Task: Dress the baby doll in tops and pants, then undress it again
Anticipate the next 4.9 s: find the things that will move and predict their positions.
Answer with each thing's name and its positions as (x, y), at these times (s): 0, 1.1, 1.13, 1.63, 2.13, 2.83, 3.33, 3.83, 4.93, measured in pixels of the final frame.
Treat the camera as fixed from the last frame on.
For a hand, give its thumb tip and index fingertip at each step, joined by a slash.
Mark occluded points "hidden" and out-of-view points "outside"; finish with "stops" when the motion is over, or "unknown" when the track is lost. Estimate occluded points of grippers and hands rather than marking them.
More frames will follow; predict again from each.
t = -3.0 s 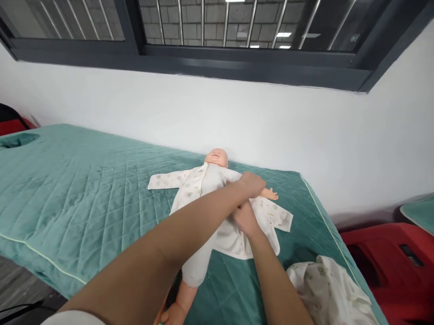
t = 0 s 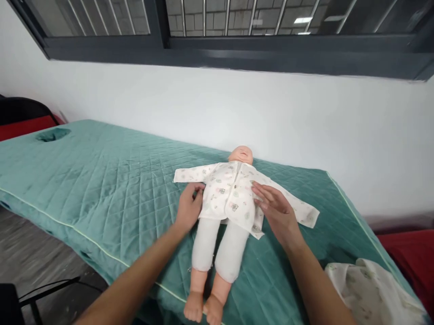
baby doll: (229, 209) (229, 209) (229, 209) (229, 209) (229, 209) (229, 209) (229, 209) (230, 209) (234, 198)
white printed baby top: (232, 192) (236, 194) (235, 195) (231, 193) (229, 196) (232, 194) (233, 193) (233, 193) (238, 183)
left hand: (203, 189)/(208, 187) (193, 217)/(195, 217) (193, 217)/(194, 217) (189, 217)/(195, 218) (190, 219)/(196, 220) (190, 218)/(197, 221) (186, 215)/(191, 213) (209, 182)/(217, 183) (216, 172)/(213, 169)
right hand: (262, 202)/(264, 187) (266, 239)/(268, 231) (266, 240)/(268, 231) (249, 223)/(245, 201) (242, 219)/(240, 203) unknown

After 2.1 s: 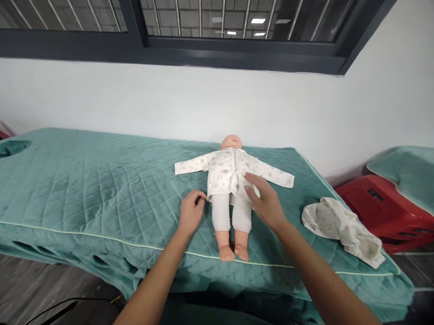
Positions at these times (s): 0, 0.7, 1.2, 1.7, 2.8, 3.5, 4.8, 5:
baby doll: (231, 185) (231, 185) (231, 185) (232, 185) (233, 177) (233, 171) stops
white printed baby top: (232, 172) (232, 172) (232, 173) (232, 172) (234, 165) (234, 158) (234, 163) (234, 163)
left hand: (202, 199)/(207, 199) (202, 198)/(208, 199) (198, 195)/(202, 193) (212, 166)/(218, 167) (215, 158)/(212, 156) (225, 174)/(230, 167) (198, 170)/(195, 164) (198, 167)/(190, 158)

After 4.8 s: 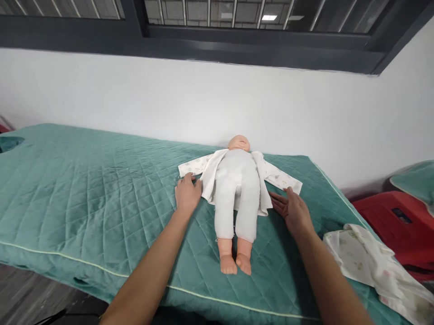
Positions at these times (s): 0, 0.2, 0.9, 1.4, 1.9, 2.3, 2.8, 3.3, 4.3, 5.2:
white printed baby pants: (373, 268) (373, 268) (373, 268) (373, 268) (373, 268) (373, 268) (373, 268) (350, 253) (261, 213) hidden
left hand: (197, 181)/(194, 174) (198, 177)/(190, 166) (188, 172)/(180, 161) (199, 187)/(198, 177) (210, 196)/(209, 190) (206, 197)/(206, 192) (209, 199)/(208, 189) (206, 197)/(207, 190) (269, 186)/(240, 132) unknown
right hand: (284, 186)/(282, 188) (287, 178)/(288, 177) (292, 181)/(297, 175) (260, 206)/(271, 188) (264, 205)/(262, 191) (274, 211)/(269, 196) (272, 223)/(274, 204) (360, 275)/(360, 251) unknown

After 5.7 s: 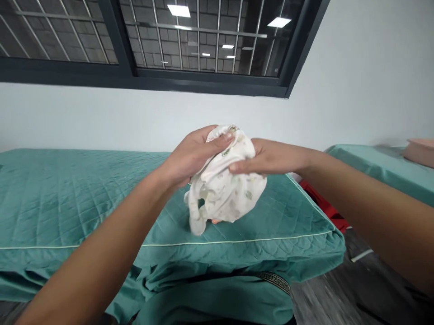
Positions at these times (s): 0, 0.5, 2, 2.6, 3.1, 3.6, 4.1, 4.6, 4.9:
white printed baby pants: (226, 181) (212, 187) (219, 223) (219, 212) (216, 199) (215, 199) (213, 197) stops
left hand: (237, 135)/(232, 145) (215, 149)/(218, 151) (229, 209)/(228, 209) (228, 199)/(229, 196) (220, 178)/(221, 177) (218, 177)/(217, 174) (214, 177)/(211, 177) (214, 185)/(214, 179) (210, 178)/(209, 178)
right hand: (233, 174)/(227, 171) (221, 185)/(215, 187) unknown

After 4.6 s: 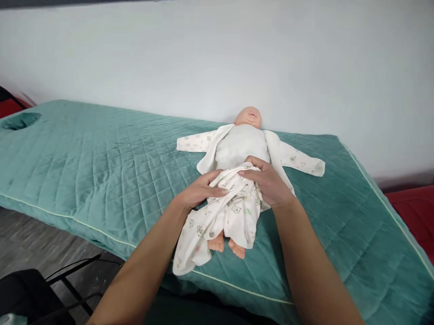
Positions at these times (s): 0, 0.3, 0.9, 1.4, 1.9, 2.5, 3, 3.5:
white printed baby pants: (222, 209) (220, 214) (224, 210) (219, 207) (224, 209) (224, 212) (233, 208) (235, 213)
left hand: (228, 190)/(232, 175) (223, 177)/(223, 173) (231, 192)/(233, 173) (222, 179)/(221, 172) (227, 186)/(225, 173) (225, 181)/(224, 171) (234, 196)/(233, 174) (233, 192)/(228, 180)
right hand: (238, 170)/(246, 173) (224, 186)/(230, 183) (235, 172)/(243, 173) (219, 193)/(214, 181) (229, 180)/(228, 174) (223, 190)/(222, 182) (231, 180)/(236, 180) (230, 190)/(234, 187)

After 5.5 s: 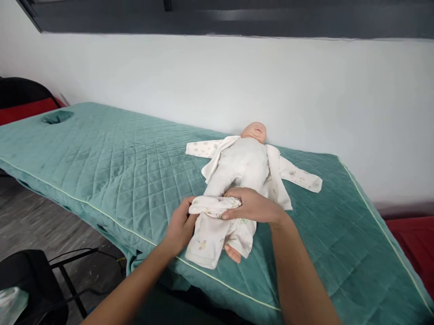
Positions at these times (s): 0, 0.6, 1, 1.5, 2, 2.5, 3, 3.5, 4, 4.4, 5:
white printed baby pants: (220, 227) (223, 213) (225, 210) (228, 211) (226, 215) (226, 215) (226, 218) (224, 217) (224, 214) (226, 211) (226, 210)
left hand: (200, 206)/(202, 204) (209, 185)/(211, 182) (207, 171)/(211, 173) (216, 156)/(214, 156) (205, 151)/(202, 153) (211, 151)/(211, 154) (223, 181)/(222, 182) (222, 184)/(217, 183) (226, 170)/(221, 173) (224, 168)/(220, 171) (223, 166)/(218, 170)
right hand: (221, 215)/(224, 207) (228, 200)/(226, 197) (231, 188)/(231, 184) (240, 174)/(240, 176) (242, 174)/(241, 178) (282, 177)/(285, 178) (293, 176)/(294, 181) (242, 177)/(243, 182) (230, 184)/(234, 189) (242, 182)/(244, 177) (252, 181)/(249, 178)

